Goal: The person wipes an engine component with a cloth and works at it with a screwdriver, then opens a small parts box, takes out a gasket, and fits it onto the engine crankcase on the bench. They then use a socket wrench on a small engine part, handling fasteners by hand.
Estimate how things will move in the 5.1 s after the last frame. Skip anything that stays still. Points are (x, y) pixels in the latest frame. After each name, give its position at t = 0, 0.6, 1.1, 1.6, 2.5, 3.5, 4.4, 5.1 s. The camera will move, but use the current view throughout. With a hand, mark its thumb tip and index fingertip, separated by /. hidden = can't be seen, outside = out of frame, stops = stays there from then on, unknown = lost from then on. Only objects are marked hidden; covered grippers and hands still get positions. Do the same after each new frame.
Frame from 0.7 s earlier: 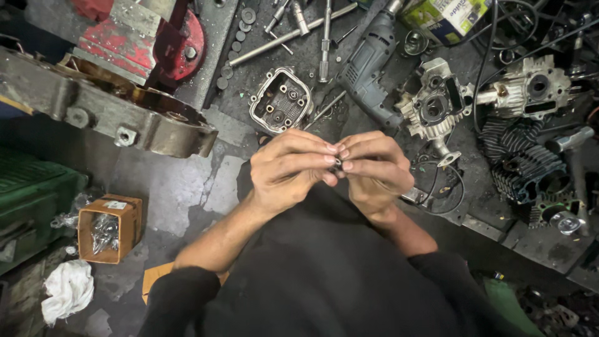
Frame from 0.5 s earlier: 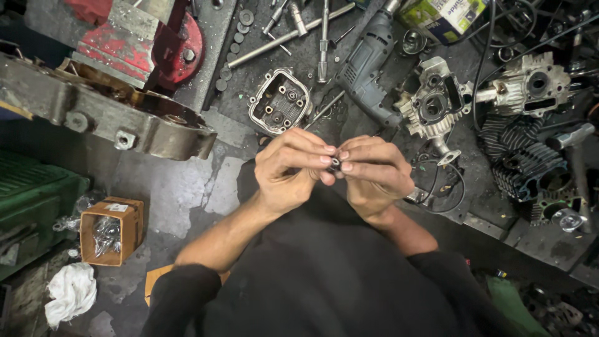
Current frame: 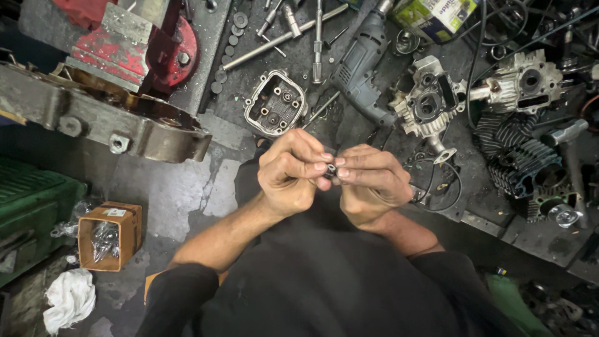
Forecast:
small dark metal valve stem seal: (330, 170) (328, 166) (335, 148) (338, 137) (339, 143) (330, 151) (308, 136) (316, 127)
left hand: (336, 167)/(317, 169) (332, 163)/(313, 169) (332, 148)/(323, 145) (326, 137)/(330, 131) (331, 147)/(327, 147) (328, 153)/(320, 154) (248, 87)/(254, 76) (251, 85)/(249, 77)
right hand: (336, 163)/(346, 173) (338, 158)/(343, 167) (337, 146)/(346, 145) (339, 143)/(349, 131) (340, 150)/(350, 141) (332, 155)/(341, 150) (313, 132)/(316, 127) (321, 126)/(320, 120)

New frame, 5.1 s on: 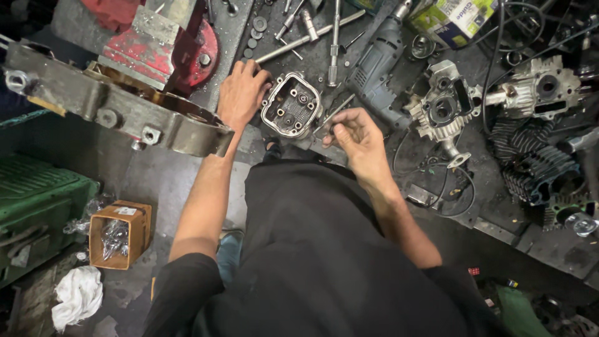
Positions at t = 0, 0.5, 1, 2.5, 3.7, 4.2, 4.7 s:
small dark metal valve stem seal: (331, 128) (328, 123) (332, 135) (354, 152) (369, 129) (353, 119) (382, 99)
left hand: (268, 87)/(266, 79) (289, 110)/(291, 105) (329, 136)/(332, 124) (353, 151)/(348, 148) (361, 134)/(365, 119) (300, 74)/(300, 71) (269, 57)/(271, 55)
right hand: (337, 127)/(335, 121) (329, 132)/(332, 121) (329, 139)/(339, 130) (352, 150)/(361, 149) (370, 133)/(368, 134) (357, 120)/(354, 116) (387, 102)/(383, 100)

